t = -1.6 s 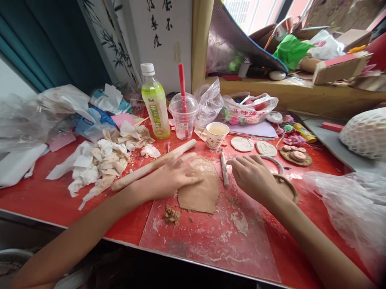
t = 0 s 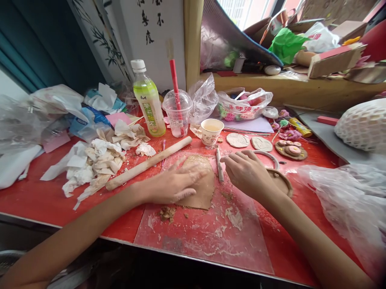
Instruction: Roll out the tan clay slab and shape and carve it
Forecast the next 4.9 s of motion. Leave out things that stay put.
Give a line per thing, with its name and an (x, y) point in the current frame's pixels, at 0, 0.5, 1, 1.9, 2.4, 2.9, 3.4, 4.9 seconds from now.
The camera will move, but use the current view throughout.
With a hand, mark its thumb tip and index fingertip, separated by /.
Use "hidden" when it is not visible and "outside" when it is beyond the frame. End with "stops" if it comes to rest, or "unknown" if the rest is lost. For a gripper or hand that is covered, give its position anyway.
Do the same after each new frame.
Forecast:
left hand: (195, 190)/(206, 172) (197, 188)/(206, 168) (197, 181)/(202, 167) (204, 186)/(213, 171) (205, 183)/(212, 168) (196, 180)/(204, 163) (197, 197)/(207, 176) (187, 196)/(200, 175)

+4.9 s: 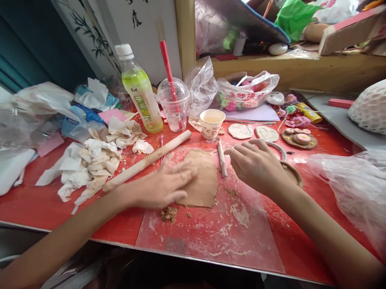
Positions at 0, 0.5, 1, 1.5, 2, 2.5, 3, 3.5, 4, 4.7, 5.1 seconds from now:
left hand: (188, 194)/(201, 172) (190, 212)/(205, 188) (190, 194)/(200, 173) (189, 197)/(204, 178) (185, 191)/(197, 171) (188, 200)/(199, 178) (189, 196)/(199, 174) (183, 188)/(193, 169) (176, 193)/(194, 181) (173, 186)/(188, 178) (174, 192)/(189, 184)
right hand: (235, 157)/(231, 161) (234, 157)/(229, 159) (231, 160)/(226, 162) (229, 165)/(225, 168) (229, 164)/(225, 166) (228, 164)/(226, 168) (229, 164)/(226, 168) (228, 163)/(226, 168) (228, 162)/(224, 162) (228, 163)/(225, 164) (229, 164)/(226, 167)

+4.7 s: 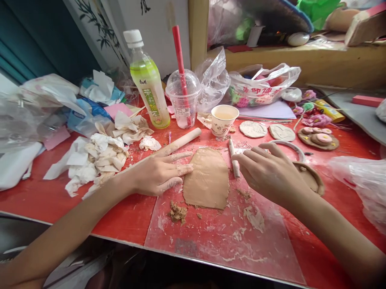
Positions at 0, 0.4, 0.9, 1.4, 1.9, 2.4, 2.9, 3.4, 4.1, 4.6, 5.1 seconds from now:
left hand: (182, 186)/(198, 178) (184, 192)/(199, 184) (188, 198)/(200, 183) (190, 191)/(204, 172) (199, 203)/(211, 175) (194, 205)/(209, 179) (190, 213)/(207, 183) (201, 209)/(213, 178) (201, 202)/(211, 174) (201, 219)/(215, 184) (207, 208)/(216, 177)
right hand: (241, 163)/(236, 164) (242, 164)/(238, 168) (242, 165)/(240, 169) (242, 165)/(239, 169) (242, 167)/(241, 173) (242, 165)/(241, 171) (241, 165)/(241, 171) (242, 168)/(237, 171) (241, 167)/(239, 172) stops

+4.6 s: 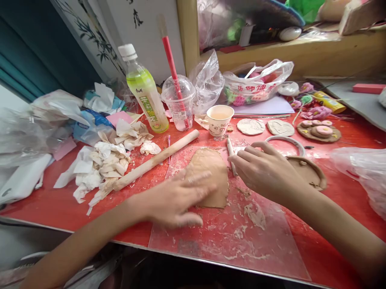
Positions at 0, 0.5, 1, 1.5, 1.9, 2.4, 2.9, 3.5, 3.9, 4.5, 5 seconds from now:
left hand: (201, 217)/(214, 183) (207, 206)/(215, 176) (211, 189)/(217, 163) (219, 208)/(231, 179) (220, 202)/(233, 178) (218, 188)/(230, 169) (209, 178)/(218, 155) (206, 178)/(217, 161) (212, 200)/(224, 173) (199, 228)/(218, 191) (196, 210)/(209, 176)
right hand: (240, 164)/(240, 170) (240, 164)/(241, 170) (245, 158)/(244, 164) (245, 158)/(246, 166) (251, 154)/(248, 162) (252, 153)/(251, 161) (251, 153)/(250, 161) (247, 155)/(248, 163) (247, 157)/(248, 164) (246, 157)/(246, 163) (247, 157)/(245, 162)

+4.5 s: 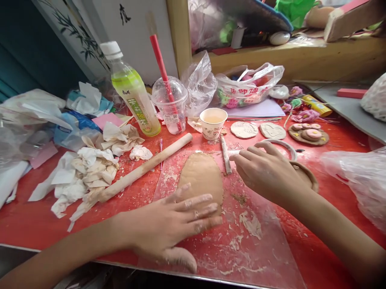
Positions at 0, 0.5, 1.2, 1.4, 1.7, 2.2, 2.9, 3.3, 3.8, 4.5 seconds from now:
left hand: (194, 242)/(213, 200) (191, 222)/(204, 183) (176, 222)/(193, 185) (173, 250)/(200, 205) (176, 197)/(186, 167) (171, 191)/(182, 155) (173, 233)/(182, 209) (170, 228)/(187, 204) (158, 253)/(170, 223) (165, 247)/(184, 225)
right hand: (241, 162)/(241, 168) (242, 162)/(240, 167) (240, 163)/(235, 164) (237, 166)/(231, 166) (235, 166)/(227, 162) (234, 168)/(227, 166) (225, 177)/(217, 173) (222, 181)/(214, 178) (228, 175)/(219, 172) (228, 177)/(219, 174)

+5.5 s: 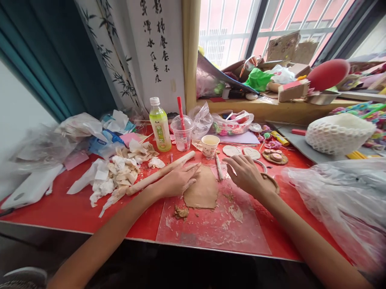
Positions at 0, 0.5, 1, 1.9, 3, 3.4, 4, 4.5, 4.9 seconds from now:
left hand: (196, 179)/(202, 169) (189, 177)/(199, 164) (188, 179)/(200, 171) (200, 185)/(203, 171) (205, 193)/(210, 177) (210, 199)/(213, 182) (201, 197)/(207, 181) (202, 209)/(212, 194) (189, 200)/(199, 184)
right hand: (230, 166)/(224, 162) (221, 174)/(215, 169) (219, 177)/(214, 173) (219, 178)/(216, 177) (227, 171)/(223, 172) stops

